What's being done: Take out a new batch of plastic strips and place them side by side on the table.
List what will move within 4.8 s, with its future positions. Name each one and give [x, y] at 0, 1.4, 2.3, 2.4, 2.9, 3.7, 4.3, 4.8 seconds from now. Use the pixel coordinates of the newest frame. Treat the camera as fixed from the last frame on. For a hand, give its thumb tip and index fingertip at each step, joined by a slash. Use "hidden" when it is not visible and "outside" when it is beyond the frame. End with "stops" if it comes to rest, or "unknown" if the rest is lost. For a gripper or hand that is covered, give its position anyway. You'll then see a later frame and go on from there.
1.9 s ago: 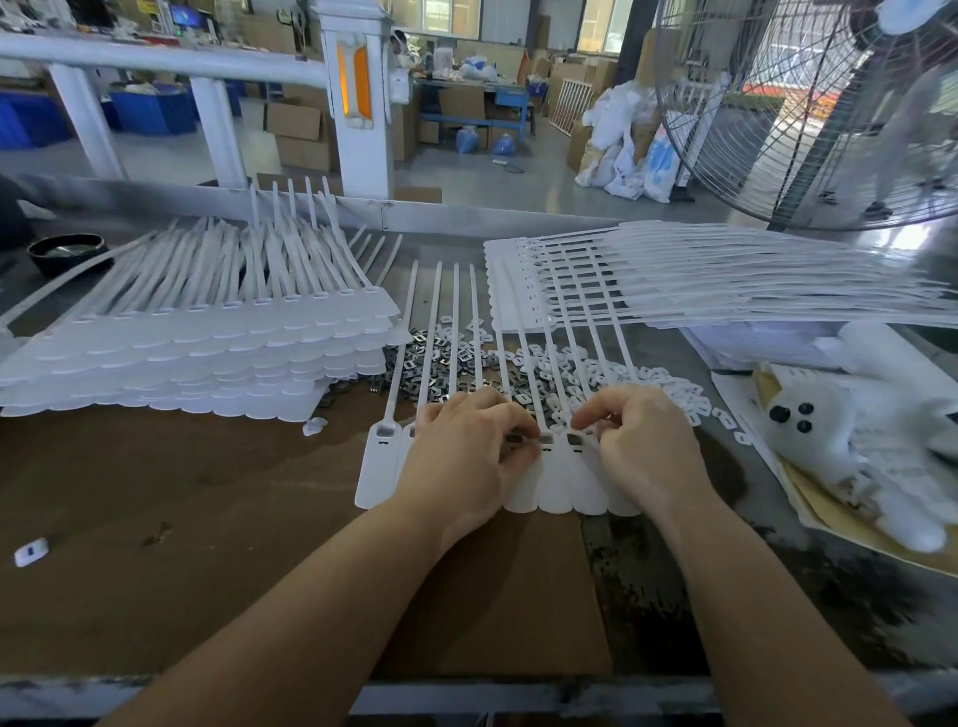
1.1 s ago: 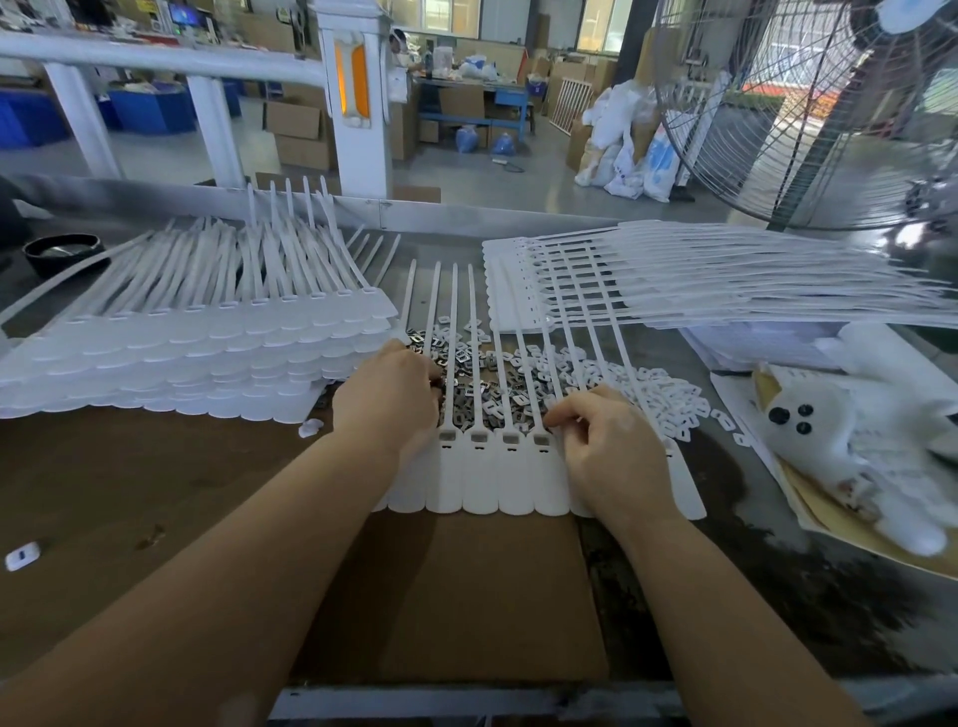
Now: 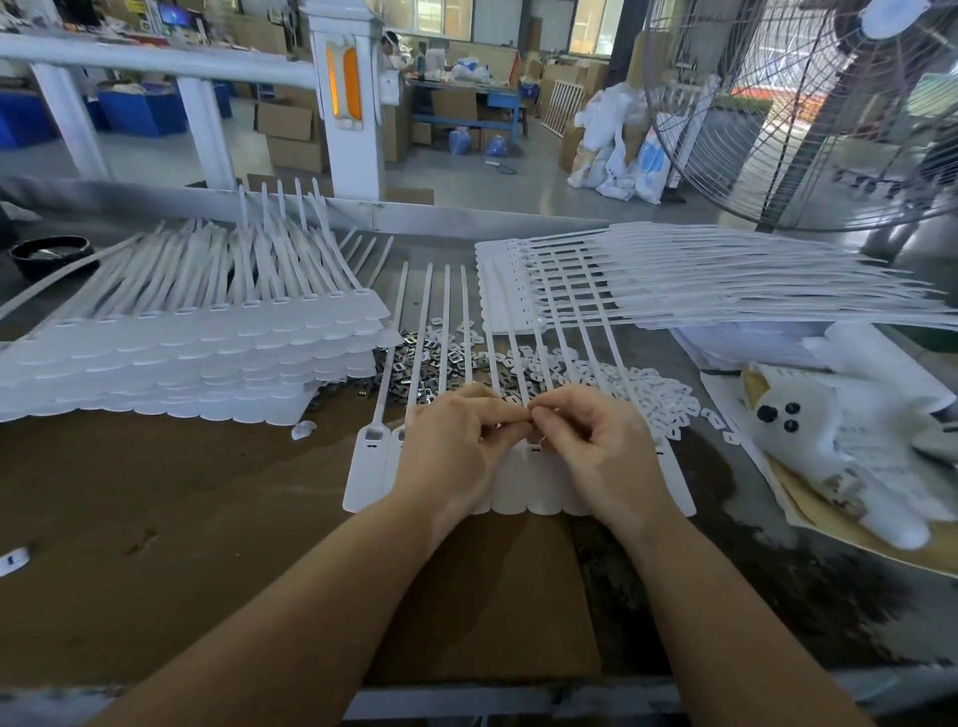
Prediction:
small metal clip: [530, 418] [591, 438] hidden hidden hidden hidden hidden hidden
left hand: [533, 417]/[542, 407] [535, 425]/[550, 424] [433, 373]/[442, 358] [417, 376]/[429, 360] [422, 378]/[425, 373] [426, 368]/[421, 361] [525, 404]/[525, 399] [530, 398]/[535, 392]
right hand: [533, 410]/[521, 410] [585, 432]/[585, 434] [566, 403]/[562, 404] [566, 402]/[562, 403] [567, 403]/[558, 404] [566, 405]/[558, 405] [569, 402]/[554, 397] [542, 419]/[531, 410]

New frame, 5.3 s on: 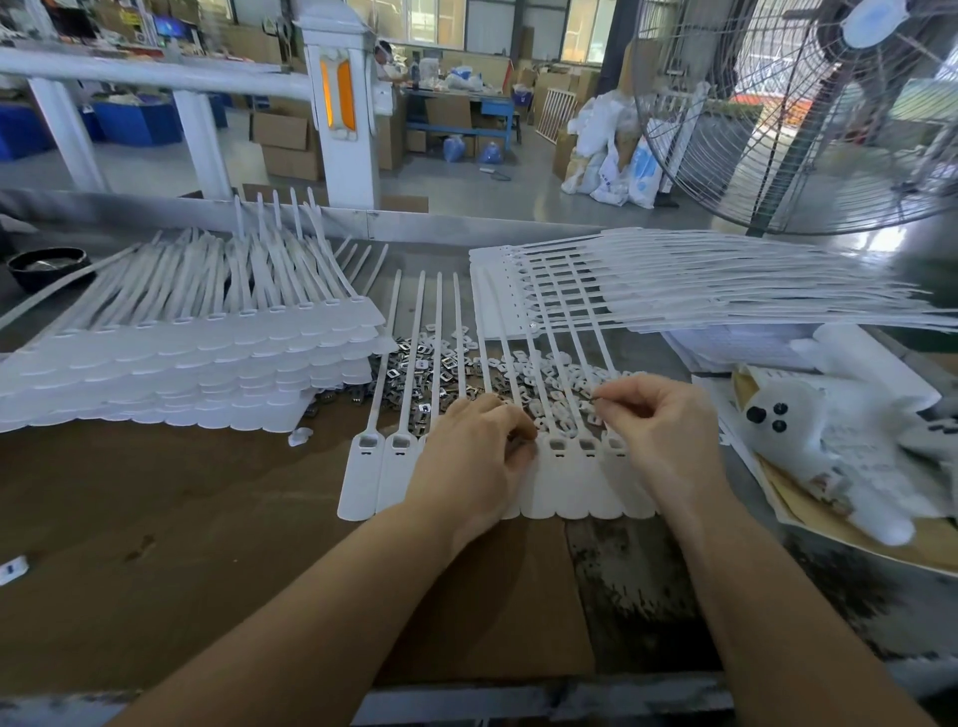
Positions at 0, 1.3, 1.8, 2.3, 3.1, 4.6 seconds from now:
left hand: [536, 430]/[538, 417] [500, 401]/[507, 394] [406, 392]/[420, 386] [416, 385]/[418, 378] [414, 389]/[421, 382] [414, 369]/[411, 374]
right hand: [595, 400]/[588, 389] [579, 406]/[564, 403] [570, 411]/[561, 411] stops

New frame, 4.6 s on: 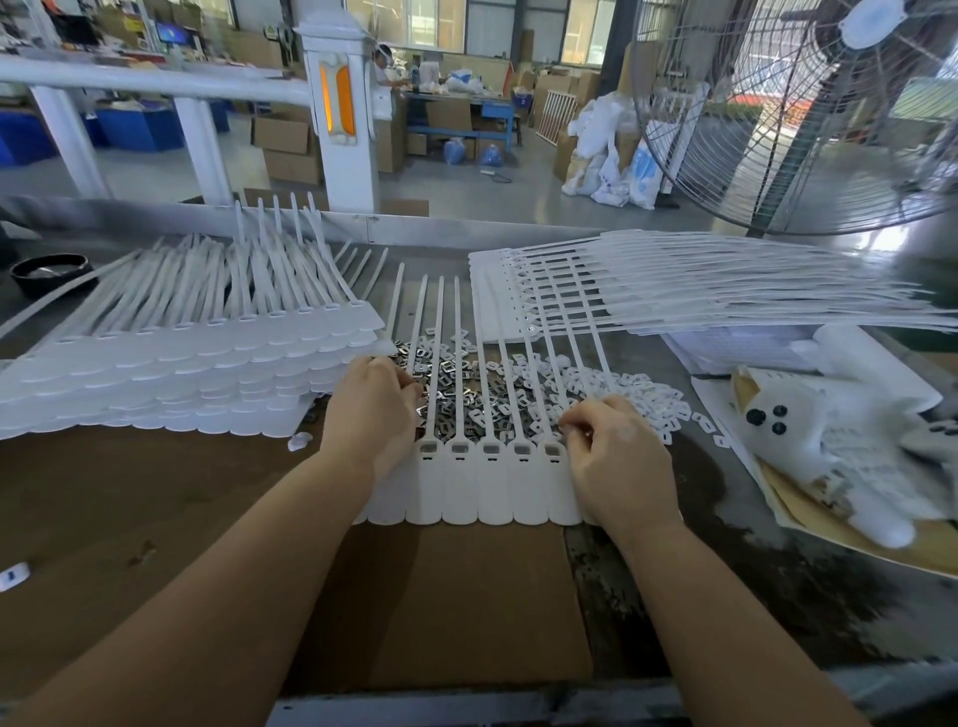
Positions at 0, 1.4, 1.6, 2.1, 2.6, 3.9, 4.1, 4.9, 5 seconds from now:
left hand: [411, 373]/[409, 378] [542, 452]/[548, 447] [543, 453]/[549, 447] [544, 452]/[549, 445] [547, 453]/[550, 445] [501, 406]/[500, 405] [492, 408]/[498, 410] [367, 430]/[365, 438] [372, 433]/[371, 436]
right hand: [569, 416]/[559, 413] [640, 434]/[622, 437] [637, 440]/[622, 441] [633, 415]/[616, 413] [590, 400]/[571, 378] [502, 408]/[491, 410] [503, 409]/[494, 410] [503, 420]/[494, 416] [503, 419]/[493, 416]

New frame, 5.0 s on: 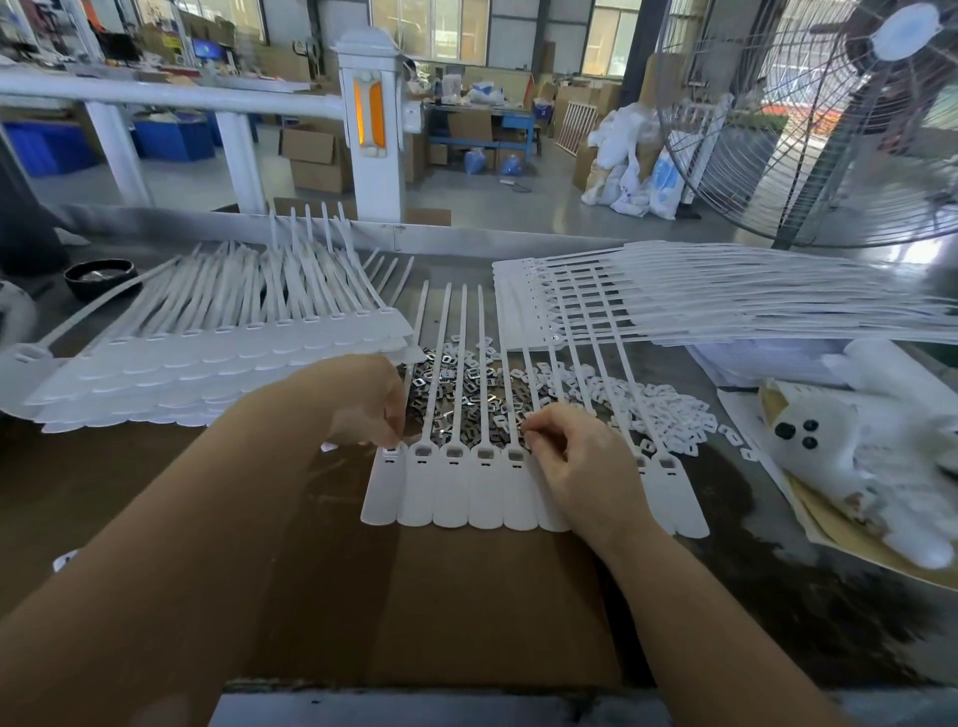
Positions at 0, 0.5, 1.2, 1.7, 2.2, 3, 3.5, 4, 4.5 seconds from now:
small metal clip: hidden hidden hidden hidden [469, 403] [427, 439] [435, 410] [433, 422] [435, 421]
left hand: [401, 436]/[400, 439] [402, 450]/[396, 441] [491, 405]/[504, 400] [501, 411]/[504, 405] [467, 400]/[474, 403] [430, 434]/[430, 438] [431, 399]/[434, 405] [426, 419]/[437, 423] [426, 421]/[440, 422]
right hand: [530, 426]/[520, 423] [530, 426]/[520, 424] [570, 419]/[560, 416] stops

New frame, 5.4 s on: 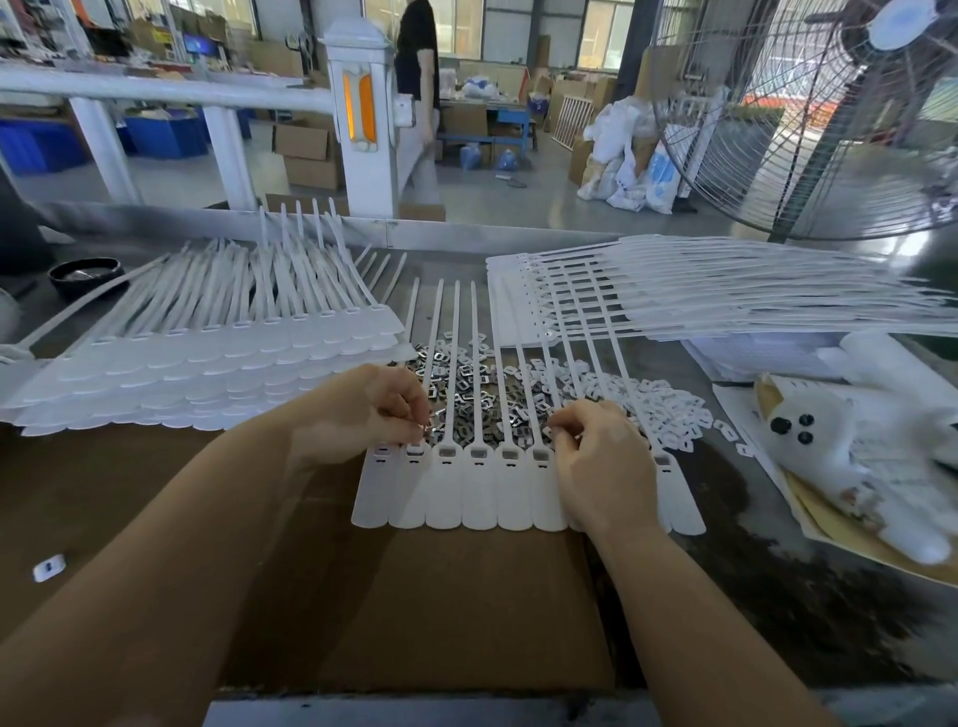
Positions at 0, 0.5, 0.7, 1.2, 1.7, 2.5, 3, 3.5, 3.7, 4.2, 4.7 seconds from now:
small white plastic insert: hidden hidden hidden hidden hidden [546, 424] [510, 406] [447, 448] stops
left hand: [422, 437]/[424, 427] [419, 442]/[421, 431] [418, 438]/[417, 428] [420, 446]/[421, 427] [426, 444]/[431, 432] [422, 394]/[420, 408] [421, 394]/[420, 404] [420, 393]/[418, 401] [420, 394]/[419, 403] stops
right hand: [560, 416]/[550, 415] [561, 417]/[551, 415] [559, 416]/[550, 412] [560, 417]/[549, 414] [559, 419]/[549, 415] [546, 415]/[543, 414] [512, 402]/[501, 393] [442, 428]/[437, 431] [446, 433]/[439, 437] [442, 446]/[439, 439] [441, 449]/[444, 436]

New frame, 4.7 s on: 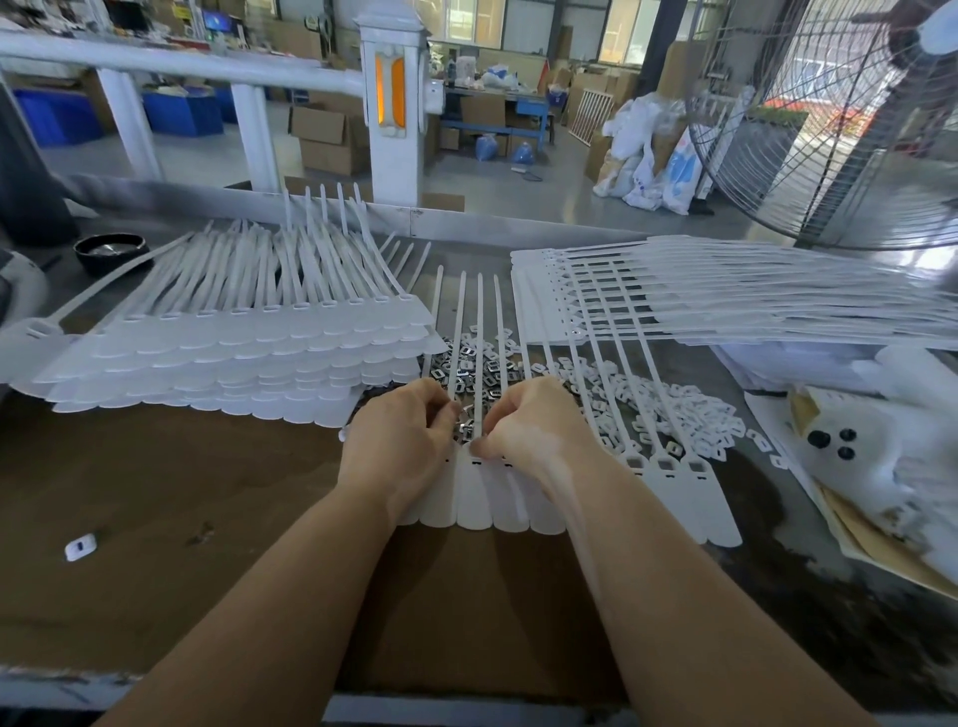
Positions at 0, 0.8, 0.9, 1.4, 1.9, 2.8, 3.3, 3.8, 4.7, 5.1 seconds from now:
small white plastic insert: hidden hidden [575, 413] [557, 402] [526, 417] [510, 444] [508, 446] [510, 445] [510, 446] hidden
left hand: [453, 393]/[451, 403] [472, 406]/[459, 413] [471, 405]/[460, 412] [471, 406]/[459, 412] [472, 406]/[460, 411] [467, 405]/[458, 410] [467, 406]/[459, 408] [468, 405]/[458, 410] [496, 427]/[499, 428] [509, 449]/[529, 442]
right hand: [471, 444]/[478, 433] [581, 407]/[563, 391] [581, 407]/[563, 394] [560, 399]/[544, 389] [523, 407]/[523, 406] [510, 428]/[497, 430] [503, 427]/[490, 434] [508, 422]/[492, 432] [509, 416]/[496, 423] [520, 405]/[505, 408]

